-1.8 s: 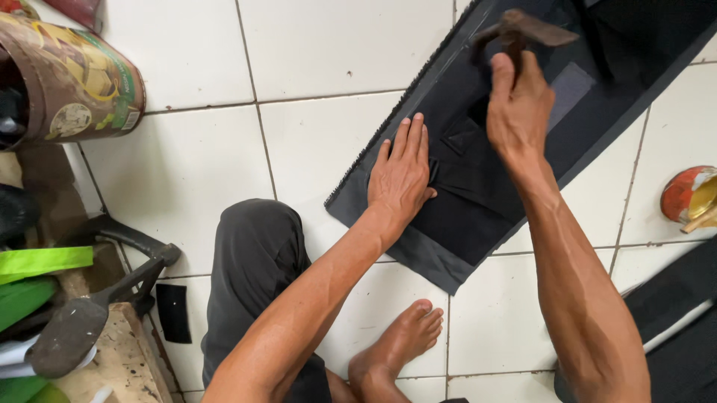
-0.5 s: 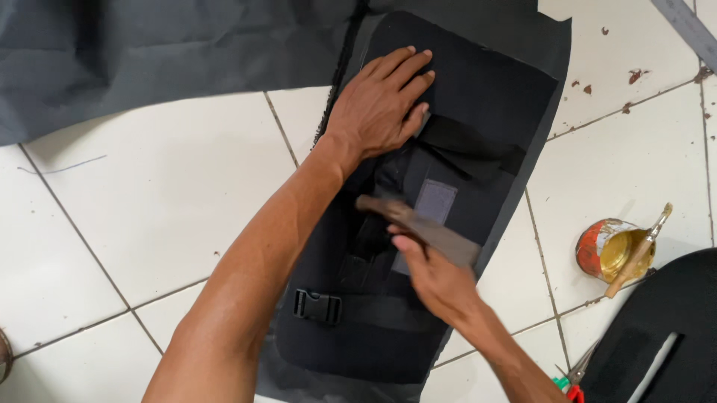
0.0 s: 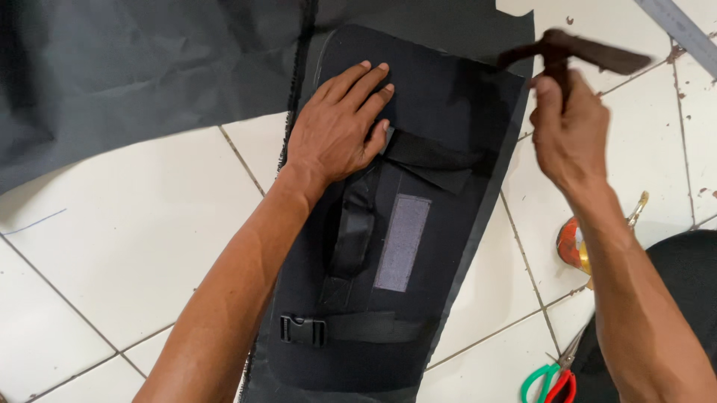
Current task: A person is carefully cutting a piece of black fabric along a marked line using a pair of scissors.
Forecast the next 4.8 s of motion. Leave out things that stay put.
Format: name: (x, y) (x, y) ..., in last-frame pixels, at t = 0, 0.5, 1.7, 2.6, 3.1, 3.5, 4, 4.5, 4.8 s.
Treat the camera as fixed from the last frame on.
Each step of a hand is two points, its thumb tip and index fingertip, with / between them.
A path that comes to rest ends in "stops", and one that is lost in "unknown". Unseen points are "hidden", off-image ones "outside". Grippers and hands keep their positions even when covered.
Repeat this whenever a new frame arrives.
rusty metal hammer: (557, 54) (553, 78) (367, 17) (345, 62) (342, 122) (337, 189) (336, 176) (314, 247) (321, 251)
black fabric panel with buckle straps: (392, 213) (395, 218) (393, 206) (394, 225) (379, 221) (389, 224) (383, 226) (374, 221) (374, 237)
left hand: (388, 124)/(393, 91) (388, 127)/(394, 92) (413, 128)/(399, 94) (398, 204)/(384, 152) (388, 199)/(381, 190) (401, 200)/(396, 169) (383, 310)/(361, 250) (367, 328)/(346, 283) (345, 357)/(330, 327)
right hand: (551, 76)/(538, 92) (546, 102)/(537, 112) (367, 59)/(364, 38) (340, 108)/(354, 109) (326, 151)/(357, 174) (310, 215)/(331, 198) (330, 215)/(339, 205) (310, 290)/(308, 273) (304, 292)/(309, 277)

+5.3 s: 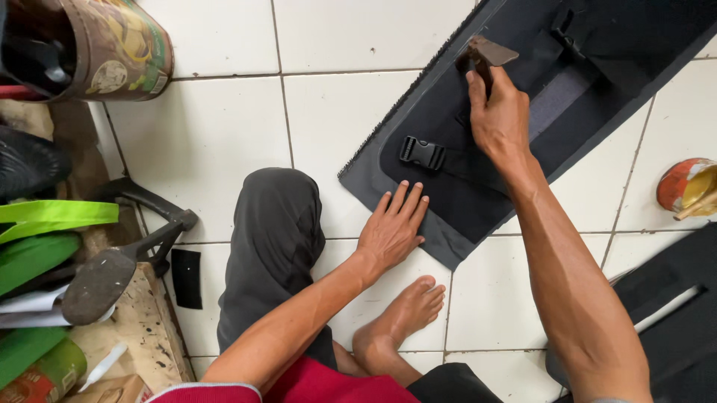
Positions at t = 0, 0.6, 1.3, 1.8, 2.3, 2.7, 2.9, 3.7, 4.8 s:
rusty metal hammer: (484, 58) (425, 126) (515, 315) (514, 328) stops
black fabric panel with buckle straps: (538, 95) (527, 104) (500, 120) (485, 131) (482, 126) (576, 143) (499, 39) (545, 197) (528, 170)
left hand: (423, 243)/(427, 201) (412, 249)/(424, 206) (400, 255)/(422, 222) (427, 265)/(456, 237) (425, 258)/(449, 245) (505, 278)/(523, 284) (489, 317)/(496, 232) (423, 352)/(428, 349) (514, 147)/(535, 115)
right hand: (472, 84)/(477, 70) (408, 137)/(409, 134) (505, 334)/(520, 324) (475, 281)/(486, 272) (453, 277)/(467, 272) (515, 279)/(514, 271) (557, 261)/(540, 244) (580, 291)/(597, 283) (519, 156)/(547, 127)

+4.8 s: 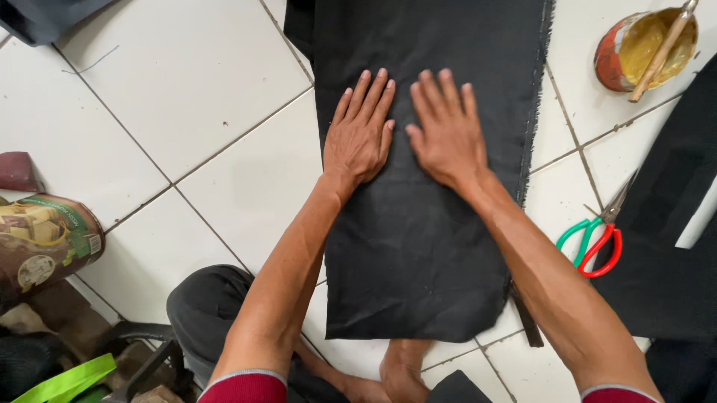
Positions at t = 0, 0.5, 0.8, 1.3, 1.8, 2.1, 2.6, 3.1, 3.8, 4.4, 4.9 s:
black fabric panel with buckle straps: (426, 140) (430, 114) (434, 95) (437, 102) (429, 94) (436, 89) (427, 82) (426, 69) (423, 72) (421, 75) (425, 112)
left hand: (396, 127)/(395, 87) (412, 58)/(410, 9) (411, 32)/outside (411, 30)/outside (410, 32)/outside (409, 30)/outside (383, 6)/outside outside outside (374, 1)/outside (387, 63)/(400, 41)

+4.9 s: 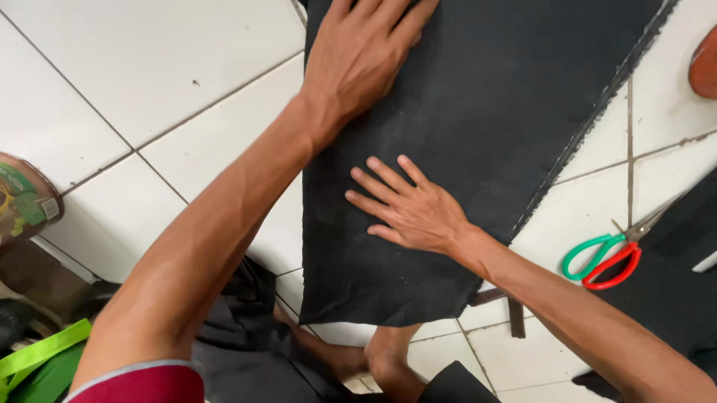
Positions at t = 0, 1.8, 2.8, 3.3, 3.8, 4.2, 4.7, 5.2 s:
black fabric panel with buckle straps: (454, 101) (437, 199) (435, 214) (431, 182) (437, 152) (446, 136) (454, 127) (398, 220)
right hand: (371, 236)/(347, 198) (370, 332)/(357, 306) (378, 320)/(374, 290) (418, 331)/(426, 296) (434, 252)/(467, 221) (462, 215)/(508, 181) (502, 241)/(507, 241) (396, 358)/(398, 315)

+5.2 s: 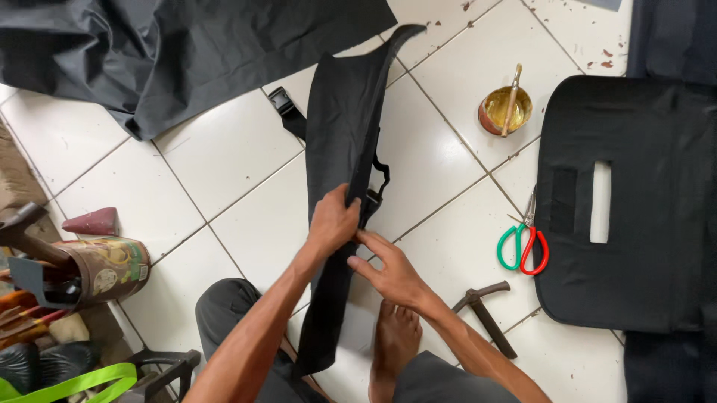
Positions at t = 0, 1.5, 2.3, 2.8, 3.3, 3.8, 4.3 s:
black fabric panel with buckle straps: (342, 185) (345, 155) (343, 174) (346, 179) (346, 195) (348, 193) (347, 188)
left hand: (359, 206)/(357, 195) (367, 234)/(361, 198) (373, 227)/(360, 196) (369, 229)/(363, 202) (353, 247)/(364, 225) (366, 239)/(369, 235) (380, 237)/(396, 212)
right hand: (355, 262)/(352, 236) (403, 212)/(414, 199) (368, 255)/(362, 239) (394, 254)/(380, 235) (390, 243)/(385, 235) (384, 250)/(382, 232) (386, 248)/(386, 238)

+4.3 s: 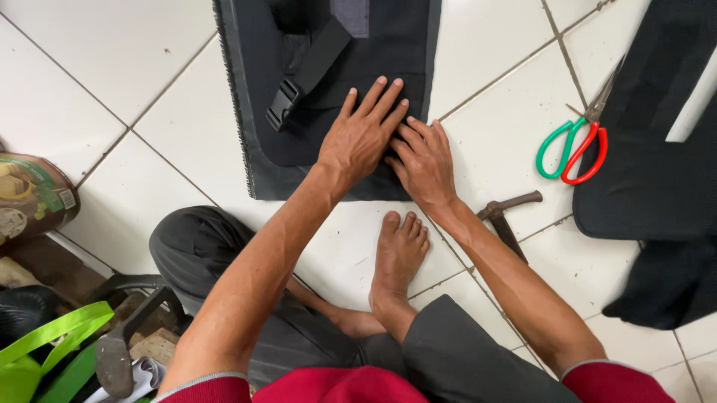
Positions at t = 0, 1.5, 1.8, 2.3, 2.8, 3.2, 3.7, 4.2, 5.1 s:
black fabric panel with buckle straps: (330, 67) outside outside outside outside outside outside outside outside
left hand: (382, 143)/(407, 106) (360, 85)/(369, 56) (258, 44)/(244, 11) (281, 46)/(264, 7) outside outside outside outside (397, 113)/(401, 79)
right hand: (390, 158)/(391, 145) (386, 155)/(379, 136) (384, 158)/(379, 138) (369, 65)/(363, 31) (337, 28)/outside (341, 27)/outside outside outside outside

